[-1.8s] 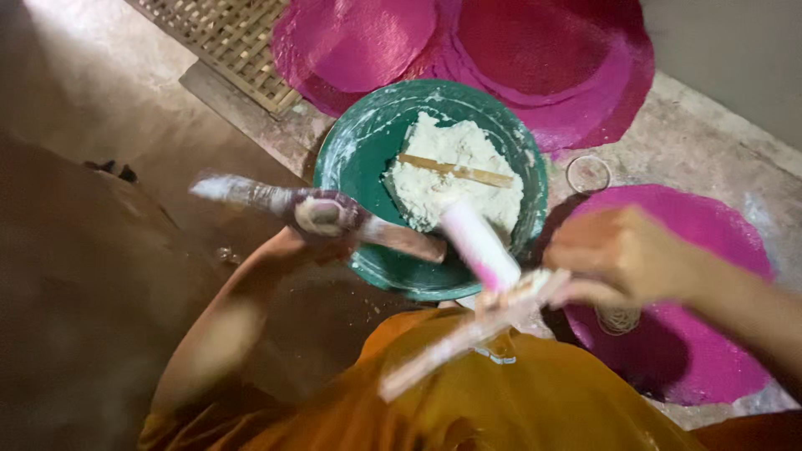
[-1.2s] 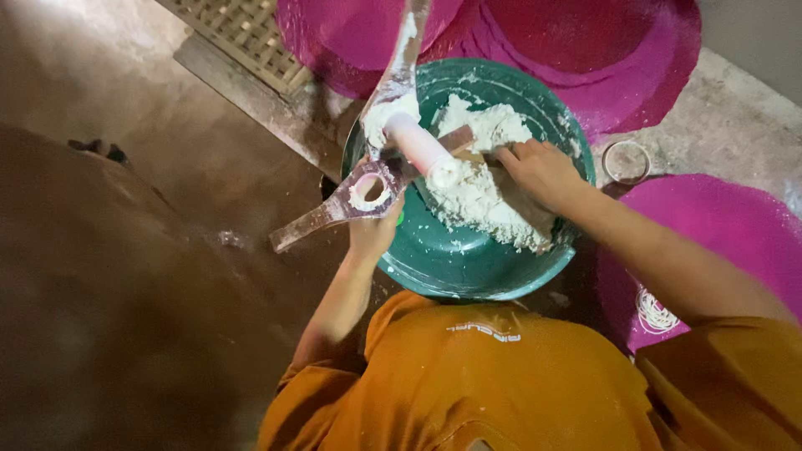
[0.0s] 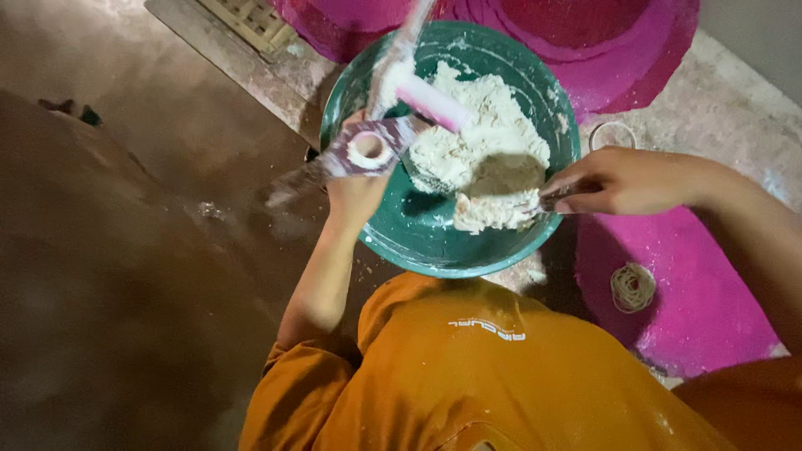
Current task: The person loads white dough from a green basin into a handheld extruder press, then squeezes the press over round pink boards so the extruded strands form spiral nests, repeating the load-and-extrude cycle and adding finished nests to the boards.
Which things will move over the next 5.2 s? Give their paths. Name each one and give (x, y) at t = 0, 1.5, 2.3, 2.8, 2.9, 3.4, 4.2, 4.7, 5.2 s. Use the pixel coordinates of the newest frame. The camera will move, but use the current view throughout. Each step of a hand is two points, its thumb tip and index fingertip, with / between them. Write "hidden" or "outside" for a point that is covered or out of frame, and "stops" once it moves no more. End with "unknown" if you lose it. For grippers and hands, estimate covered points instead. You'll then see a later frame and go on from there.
wooden press barrel half with green nozzle: (366, 150) (392, 158) (402, 158) (375, 134) (379, 133) (402, 113) (556, 243) (702, 349) (771, 333)
wooden press plunger half: (396, 78) (450, 99) (457, 87) (405, 31) (408, 26) outside outside outside outside
flat bamboo spatula: (520, 203) (479, 162) (475, 146) (421, 83) (424, 123) (454, 145) (482, 115) stops
left hand: (397, 143)/(392, 120) (426, 164)/(430, 134) (433, 152)/(430, 107) (406, 117)/(382, 85) (406, 111)/(381, 76) (417, 118)/(356, 46) (577, 281)/(595, 240) (704, 390)/(748, 353) (641, 200)/(648, 162)
right hand: (558, 210)/(541, 198) (554, 186)/(530, 155) (556, 154)/(526, 136) (502, 147)/(487, 110) (473, 167)/(455, 130) (480, 178)/(466, 141) (799, 302)/outside (779, 420)/outside outside/(741, 362)

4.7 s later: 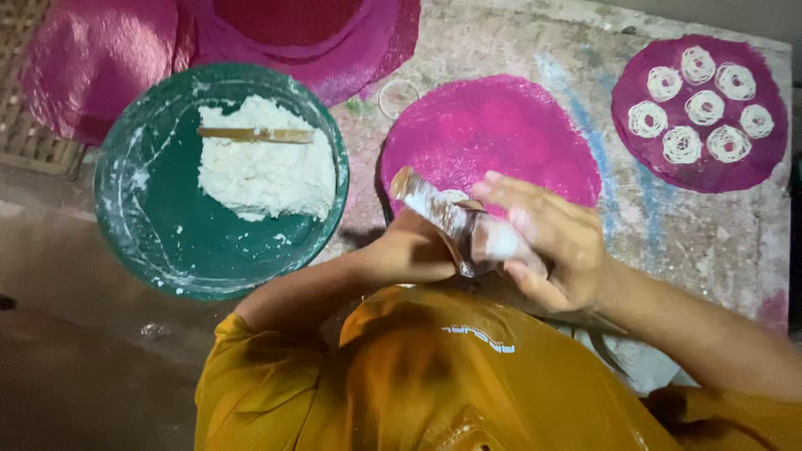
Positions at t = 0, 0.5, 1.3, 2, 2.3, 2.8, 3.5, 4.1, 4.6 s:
wooden press barrel half with green nozzle: (461, 236) (552, 189) (478, 225) (457, 215) (471, 198) (473, 192) (489, 173) (439, 163) (437, 159)
wooden press plunger half: (511, 244) (622, 216) (542, 205) (490, 194) (505, 177) (506, 171) (528, 159) (465, 142) (461, 137)
left hand: (474, 268)/(498, 219) (420, 135)/(414, 101) (399, 176)/(416, 138) (380, 136)/(401, 129) (397, 116)/(413, 116) (398, 107)/(420, 102) (414, 182)/(414, 161) (354, 90)/(382, 96) (356, 89)/(379, 96)
right hand: (507, 262)/(507, 208) (592, 290)/(557, 225) (572, 252)/(515, 263) (532, 228)/(528, 272) (534, 213)/(541, 243) (536, 205)/(546, 235) (555, 194)/(542, 221) (499, 164)/(516, 203) (492, 156)/(509, 192)

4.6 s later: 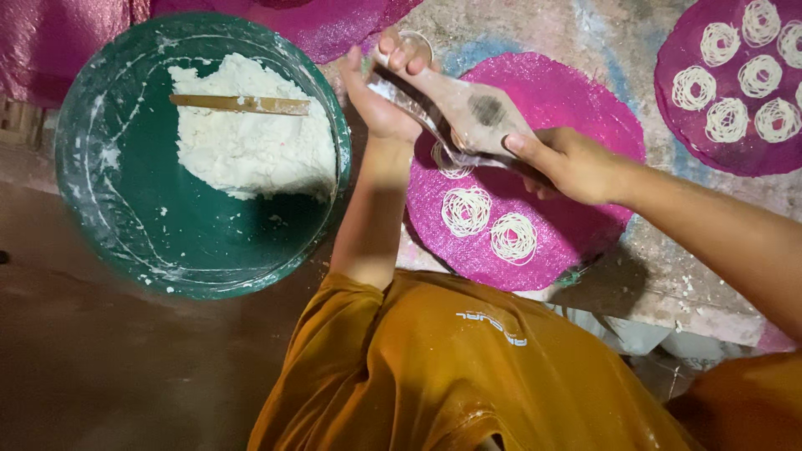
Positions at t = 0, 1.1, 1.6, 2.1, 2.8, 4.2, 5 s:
wooden press barrel half with green nozzle: (451, 138) (496, 112) (476, 93) (483, 92) (499, 74) (499, 129) (521, 115)
wooden press plunger half: (480, 113) (536, 83) (507, 67) (513, 65) (531, 48) (529, 115) (554, 101)
left hand: (357, 49)/(386, 59) (432, 95)/(442, 73) outside/(415, 9) outside/(421, 5) (457, 24)/(493, 59) (414, 32)/(442, 62) (489, 79)/(513, 108)
right hand: (516, 138)/(528, 176) (571, 116)/(557, 159) (542, 92)/(554, 134) (546, 88)/(557, 127) (563, 75)/(561, 102) (562, 139)/(567, 151) (591, 129)/(595, 155)

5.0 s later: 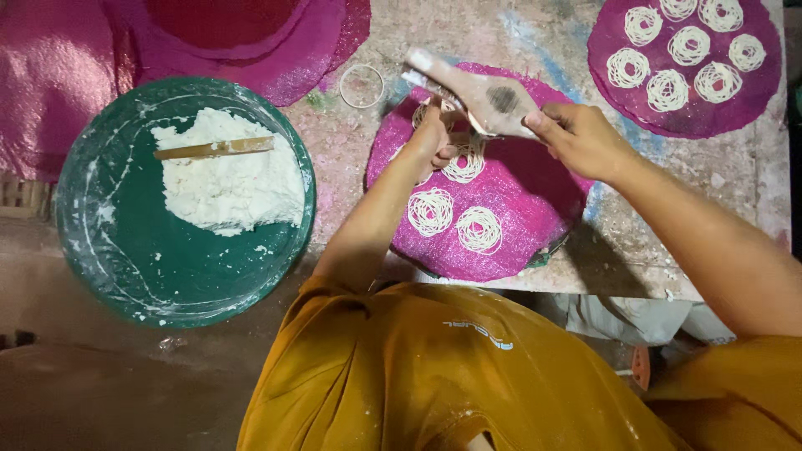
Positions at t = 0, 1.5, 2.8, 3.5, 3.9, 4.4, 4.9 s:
wooden press barrel half with green nozzle: (469, 118) (156, 282) (138, 261) (153, 229) (168, 203) (165, 205) (178, 217)
wooden press plunger half: (495, 100) (264, 238) (143, 162) (140, 147) (112, 137) (129, 136) (167, 151)
flat bamboo spatula: (214, 149) (214, 149) (145, 158) (233, 118) (195, 133) (207, 141) (182, 214)
left hand: (438, 93)/(467, 116) (172, 289)/(200, 254) (168, 268)/(173, 248) (185, 227)/(142, 191) (199, 200)/(109, 167) (198, 196)/(119, 165) (194, 207)/(150, 171)
right hand: (531, 118)/(545, 141) (293, 194)/(272, 187) (210, 150)/(159, 136) (274, 116)/(271, 127) (235, 157)/(217, 129) (239, 149)/(221, 131) (216, 208)/(171, 209)

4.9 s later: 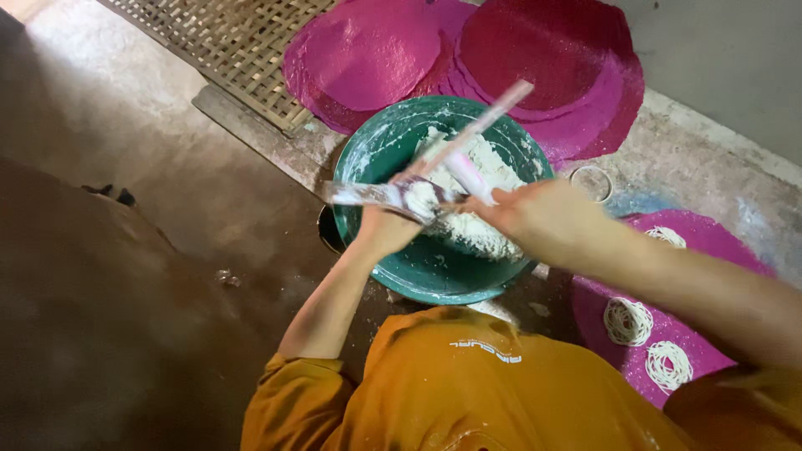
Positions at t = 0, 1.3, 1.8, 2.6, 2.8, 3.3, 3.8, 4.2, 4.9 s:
wooden press barrel half with green nozzle: (416, 199) (401, 169) (423, 204) (487, 239) (519, 262) (664, 298) (763, 399) (730, 380) (761, 367)
wooden press plunger half: (451, 150) (399, 99) (460, 158) (651, 216) (605, 304) (756, 322) outside (779, 393) outside
flat bamboo spatula: (461, 205) (446, 202) (453, 192) (465, 177) stops
left hand: (433, 200)/(425, 156) (413, 167)/(402, 134) (435, 198)/(424, 152) (520, 270)/(526, 238) (540, 298)/(547, 275) (670, 338)/(695, 304) (761, 250)/(779, 288) (718, 247)/(729, 284) (740, 247)/(768, 279)
right hand: (503, 219)/(467, 199) (468, 223)/(455, 197) (467, 224)/(465, 214) (644, 221)/(642, 157) (605, 308)/(613, 283) outside/(731, 329) outside (795, 438)/outside outside

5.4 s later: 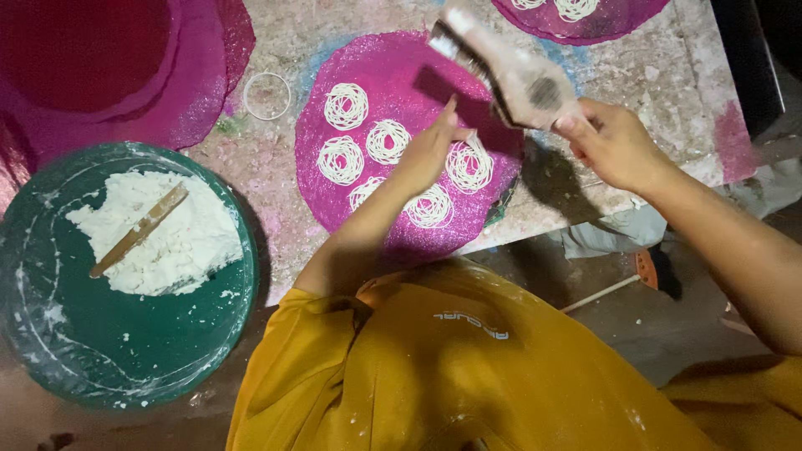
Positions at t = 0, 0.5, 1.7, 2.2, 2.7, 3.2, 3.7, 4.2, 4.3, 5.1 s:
wooden press barrel half with green nozzle: (501, 98) (506, 87) (487, 31) (488, 162) (477, 159) (484, 143) (479, 122) (405, 122) (342, 226) (183, 380)
wooden press plunger half: (535, 90) (547, 82) (535, 7) (516, 130) (503, 134) (510, 121) (508, 107) (448, 97) (369, 190) (234, 377)
left hand: (448, 119)/(452, 106) (457, 149)/(464, 129) (91, 193)/(80, 164) (364, 64)/(407, 74) (368, 81)/(403, 102) (377, 73)/(411, 91) (436, 89)/(469, 110) (425, 154)/(426, 129) (407, 212)/(416, 197) (219, 395)/(245, 373)
right hand: (561, 120)/(563, 137) (576, 111)/(576, 141) (577, 40)/(531, 72) (557, 136)/(561, 189) (540, 141)/(550, 155) (544, 126)/(558, 151) (546, 121)/(557, 128) (486, 148)/(504, 130) (443, 216)/(467, 161) (240, 350)/(266, 327)

